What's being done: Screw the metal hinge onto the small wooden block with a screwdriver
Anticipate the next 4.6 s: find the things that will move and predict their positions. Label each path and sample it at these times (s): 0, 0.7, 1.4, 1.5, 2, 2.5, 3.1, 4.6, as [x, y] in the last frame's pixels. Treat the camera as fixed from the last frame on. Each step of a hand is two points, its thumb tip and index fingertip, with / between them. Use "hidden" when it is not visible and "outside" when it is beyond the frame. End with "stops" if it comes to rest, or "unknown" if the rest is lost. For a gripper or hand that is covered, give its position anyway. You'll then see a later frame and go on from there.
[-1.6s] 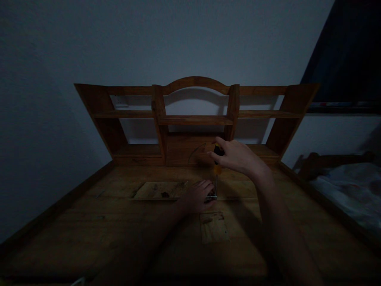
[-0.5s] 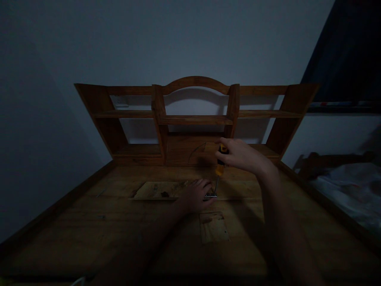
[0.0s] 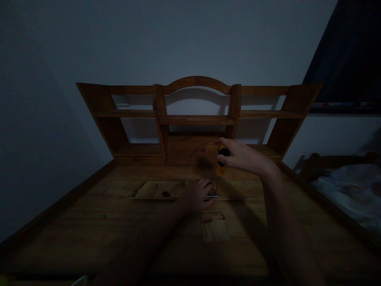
right hand: [217, 155]/[216, 148] [216, 152]/[219, 148] [213, 152]/[219, 150] [214, 154]/[217, 149] [218, 152]/[221, 149] [217, 150]/[218, 149] [223, 154]/[216, 151] [222, 149]/[218, 150]

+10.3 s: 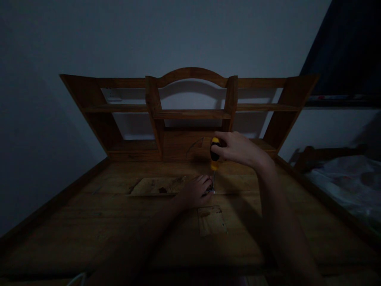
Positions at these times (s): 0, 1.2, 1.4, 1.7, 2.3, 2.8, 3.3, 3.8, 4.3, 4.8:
right hand: [213, 146]/[215, 147] [214, 148]/[210, 142] [216, 147]/[212, 142] [212, 145]/[216, 141] [212, 143]/[218, 147] [211, 141]/[220, 145] [211, 145]/[213, 144] [213, 145]/[214, 147] [207, 145]/[216, 147] [215, 148]/[211, 140]

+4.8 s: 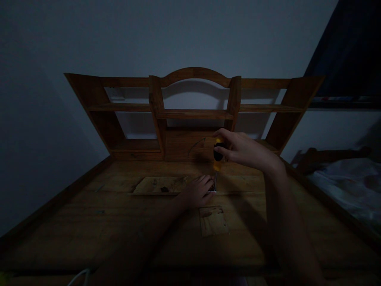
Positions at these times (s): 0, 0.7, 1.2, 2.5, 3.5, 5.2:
yellow and black screwdriver: [218, 163] [218, 163] [219, 162] [217, 163] [218, 162] [268, 232]
right hand: [218, 149]/[214, 140] [217, 146]/[217, 145] [215, 147]/[219, 146] [218, 147]/[216, 145] [214, 157]/[210, 137] [262, 240]/[257, 233]

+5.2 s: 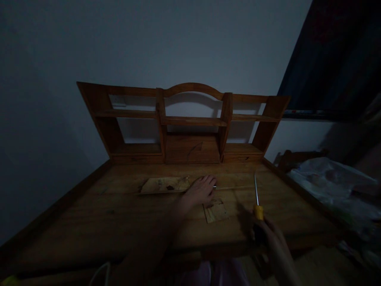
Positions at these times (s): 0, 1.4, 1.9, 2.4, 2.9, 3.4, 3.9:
yellow and black screwdriver: [258, 212] [229, 188] [230, 187] [229, 187] [229, 188] [229, 186] hidden
small wooden block: [215, 211] [215, 211] [215, 211] [216, 211] [214, 203] [213, 199] [212, 198]
left hand: [213, 192]/[217, 182] [208, 180]/[212, 177] [212, 179]/[214, 179] [211, 227]/[208, 203] [205, 215]/[206, 196] [205, 209]/[205, 192] [204, 207]/[204, 190]
right hand: [255, 218]/[250, 215] [224, 187]/[218, 190] stops

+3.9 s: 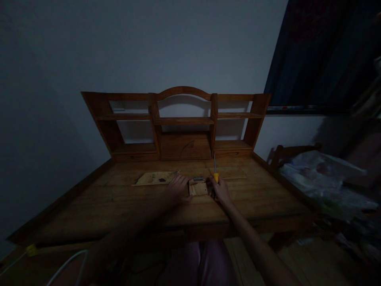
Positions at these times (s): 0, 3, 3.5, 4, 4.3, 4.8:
left hand: [191, 196]/[192, 181] [142, 180]/[143, 178] unknown

